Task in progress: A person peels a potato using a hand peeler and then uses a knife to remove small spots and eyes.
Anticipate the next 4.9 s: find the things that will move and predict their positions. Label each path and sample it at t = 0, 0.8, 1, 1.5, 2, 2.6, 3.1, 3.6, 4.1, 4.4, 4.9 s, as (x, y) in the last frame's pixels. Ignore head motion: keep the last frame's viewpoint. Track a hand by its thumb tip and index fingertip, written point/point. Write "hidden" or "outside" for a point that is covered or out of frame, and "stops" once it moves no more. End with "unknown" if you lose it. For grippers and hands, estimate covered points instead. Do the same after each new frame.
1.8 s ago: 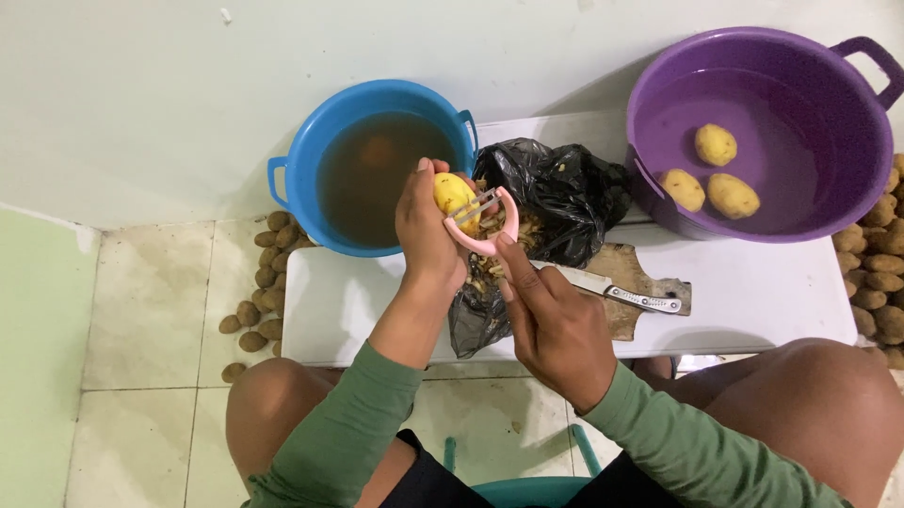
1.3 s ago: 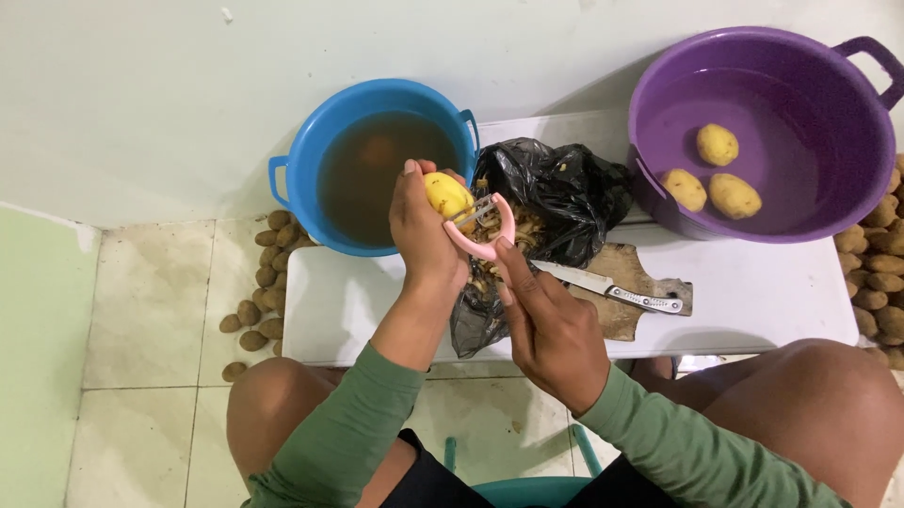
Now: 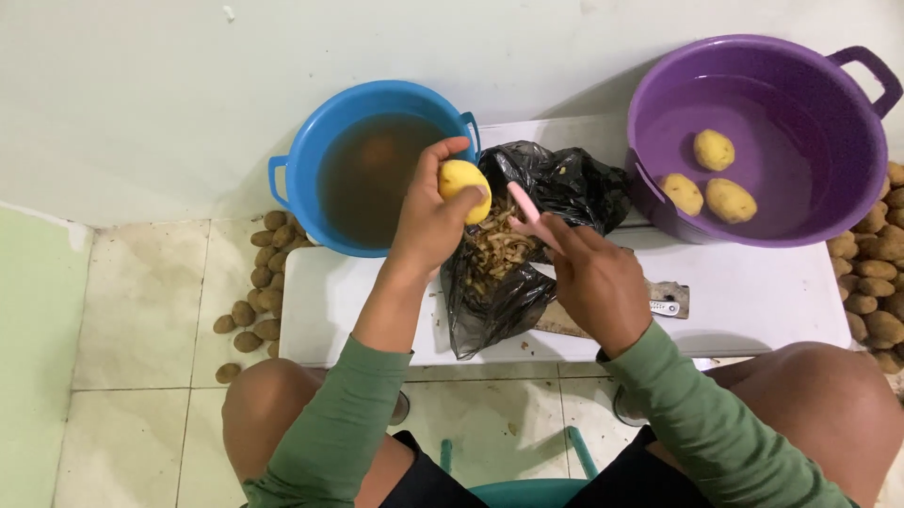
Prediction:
peeled yellow potato: (465, 190) (458, 193) (465, 199) (476, 196) (470, 190) (453, 186) (462, 199) (477, 190) (463, 184) (474, 184) (488, 200)
pink Y-shaped peeler: (537, 227) (535, 221) (549, 213) (523, 219) (517, 225) (508, 233) (531, 224) (522, 224) (558, 199) (546, 208) (529, 217)
left hand: (478, 190)/(462, 144) (490, 189)/(480, 176) (480, 172)/(483, 170) (453, 164)/(481, 166) (443, 157)/(473, 158) (415, 148)/(444, 151) (401, 148)/(464, 170) (481, 169)/(485, 143) (461, 193)/(477, 140) (452, 161)/(486, 140) (468, 176)/(506, 168)
right hand: (558, 253)/(544, 218) (554, 252)/(546, 210) (560, 236)/(559, 205) (545, 240)/(538, 215) (530, 262)/(534, 216) (528, 263)/(522, 219) (560, 245)/(534, 216) (535, 261)/(539, 217) (584, 229)/(580, 187) (549, 242)/(564, 188) (535, 255)/(543, 204)

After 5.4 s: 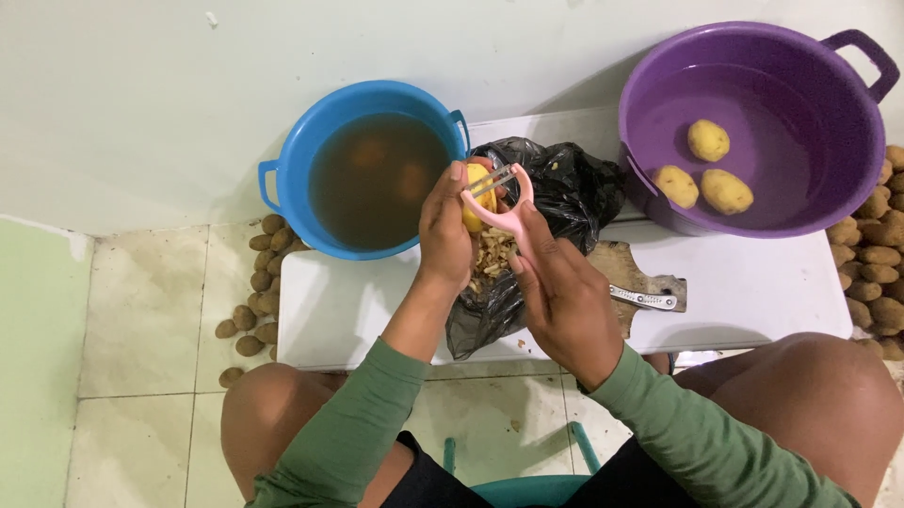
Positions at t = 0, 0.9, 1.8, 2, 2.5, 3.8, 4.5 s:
peeled yellow potato: (477, 196) (465, 188) (456, 191) (470, 194) (462, 196) (417, 171) (451, 183)
pink Y-shaped peeler: (513, 220) (504, 230) (494, 240) (504, 233) (496, 239) (503, 240) (533, 216)
left hand: (452, 171)/(491, 164) (432, 159)/(470, 154) (424, 146)/(470, 144) (442, 160)/(485, 165) (436, 161)/(475, 173) (376, 132)/(423, 130) (421, 148)/(461, 142)
right hand: (522, 260)/(527, 206) (513, 270)/(516, 217) (505, 279)/(507, 226) (516, 271)/(517, 218) (509, 278)/(508, 223) (515, 276)/(511, 231) (568, 231)/(543, 214)

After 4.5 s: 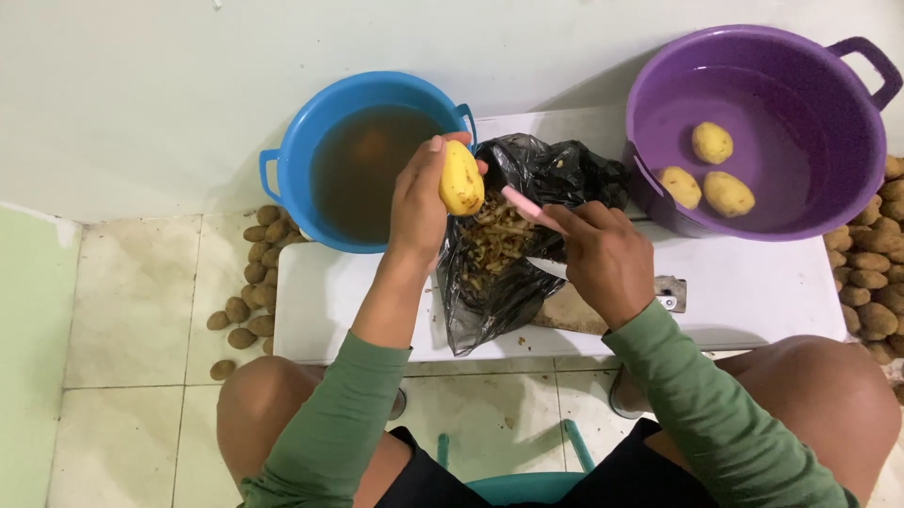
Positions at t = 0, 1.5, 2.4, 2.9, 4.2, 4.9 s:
peeled yellow potato: (460, 178) (477, 184) (469, 179) (442, 169) (462, 193) (461, 195)
pink Y-shaped peeler: (538, 214) (517, 221) (510, 230) (508, 232) (504, 243) (505, 240)
left hand: (433, 141)/(471, 137) (447, 154)/(489, 157) (437, 147)/(482, 150) (421, 137)/(449, 123) (436, 148)/(478, 164) (462, 153)/(481, 168)
right hand: (573, 230)/(549, 212) (526, 266)/(535, 199) (516, 278)/(528, 211) (515, 281)/(525, 213) (516, 283)/(506, 229) (519, 276)/(509, 223)

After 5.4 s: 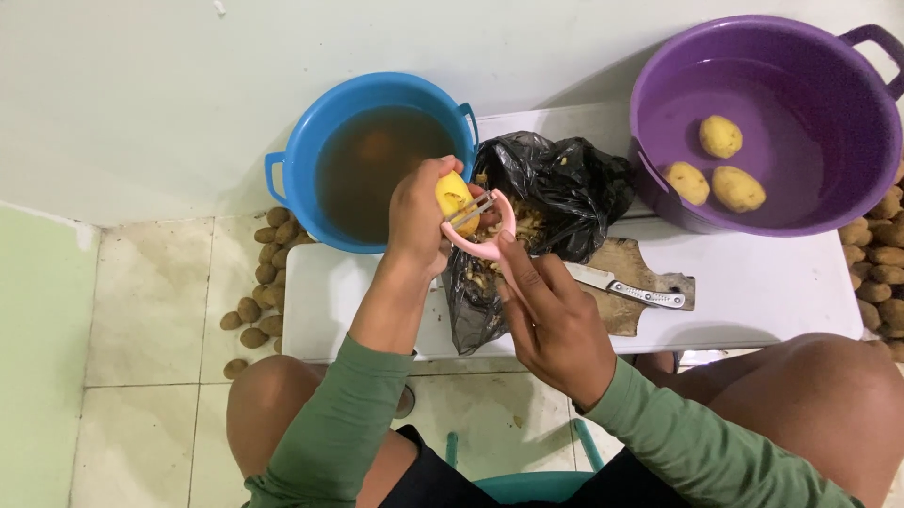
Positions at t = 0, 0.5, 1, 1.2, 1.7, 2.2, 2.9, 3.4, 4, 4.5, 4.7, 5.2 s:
peeled yellow potato: (455, 202) (447, 197) (420, 182) (429, 179) (444, 183) (452, 211) (433, 231) (427, 217) (443, 239) (443, 245) (442, 247) (446, 236)
pink Y-shaped peeler: (497, 247) (491, 254) (515, 238) (519, 232) (537, 213) (532, 210) (479, 265) (486, 251) (494, 245) (483, 267) (485, 268) (489, 258)
left hand: (446, 152)/(465, 169) (441, 149)/(463, 157) (402, 128)/(421, 137) (420, 126)/(430, 133) (408, 140)/(451, 145) (448, 209)/(452, 176) (398, 213)/(434, 182) (414, 226)/(402, 176) (422, 207)/(452, 222) (415, 214)/(456, 226) (416, 216)/(453, 226) (420, 203)/(454, 218)
right hand: (512, 286)/(500, 234) (508, 292)/(493, 241) (532, 274)/(517, 223) (532, 267)/(530, 217) (550, 242)/(549, 205) (546, 243)/(540, 199) (500, 295)/(480, 252) (511, 286)/(493, 240) (512, 281)/(501, 239) (511, 290)/(484, 252) (510, 295)/(485, 255) (513, 281)/(490, 243)

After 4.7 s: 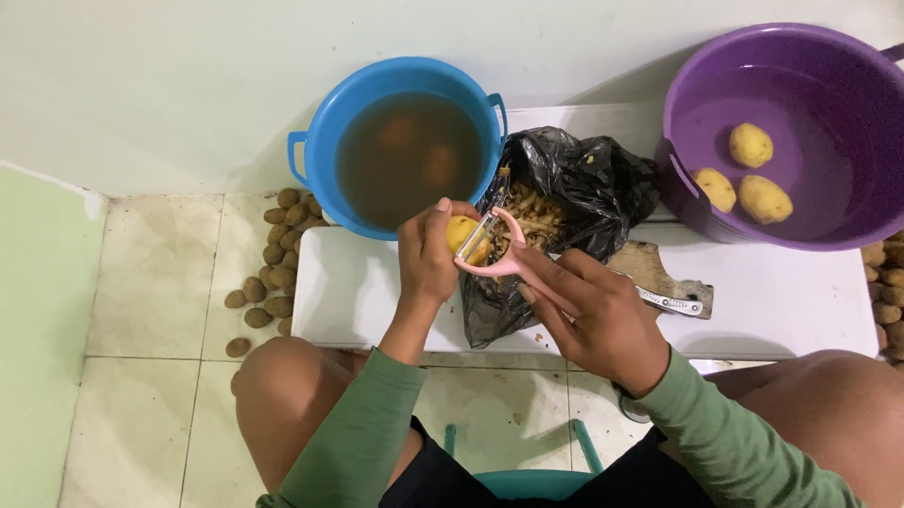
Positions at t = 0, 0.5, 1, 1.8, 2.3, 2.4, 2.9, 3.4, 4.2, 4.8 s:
peeled yellow potato: (466, 238) (470, 227) (468, 219) (462, 216) (475, 222) (475, 225) (468, 226) (442, 215) (488, 238) (475, 230)
pink Y-shaped peeler: (511, 262) (515, 253) (519, 248) (519, 251) (519, 252) (519, 254) (516, 258) (533, 250) stops
left hand: (443, 205)/(478, 218) (447, 192)/(479, 209) (446, 183)/(480, 200) (437, 179)/(474, 196) (452, 182)/(488, 206) (454, 182)/(486, 210) (454, 185)/(482, 211) (426, 179)/(457, 196) (470, 192)/(500, 221) (456, 184)/(493, 211)
right hand: (535, 291)/(513, 249) (538, 278)/(519, 238) (540, 277)/(524, 233) (541, 276)/(528, 235) (543, 275)/(526, 235) (541, 277)/(521, 235) (542, 284)/(522, 245) (557, 273)/(537, 235) (560, 279)/(532, 240) (565, 278)/(537, 239)

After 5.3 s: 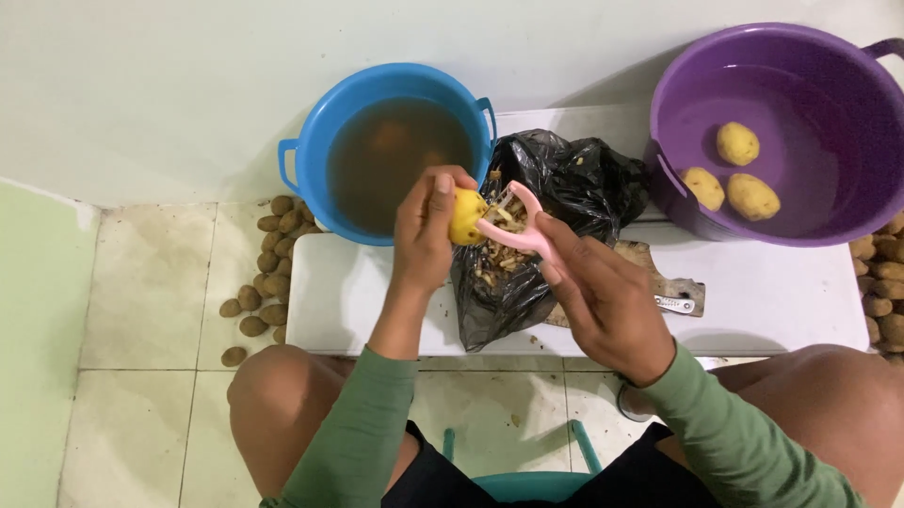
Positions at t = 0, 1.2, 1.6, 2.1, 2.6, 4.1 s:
peeled yellow potato: (466, 216) (443, 216) (462, 212) (483, 212) (476, 228) (465, 220)
pink Y-shaped peeler: (533, 238) (510, 278) (515, 258) (556, 223) (541, 236) (534, 253)
left hand: (435, 175)/(471, 184) (398, 186)/(441, 195) (439, 184)/(470, 189) (493, 247)/(500, 191) (513, 259)/(496, 207) (505, 252)/(483, 204)
right hand: (552, 266)/(535, 219) (530, 310)/(520, 253) (532, 295)/(531, 239) (572, 261)/(571, 206) (559, 271)/(558, 213) (557, 285)/(546, 229)

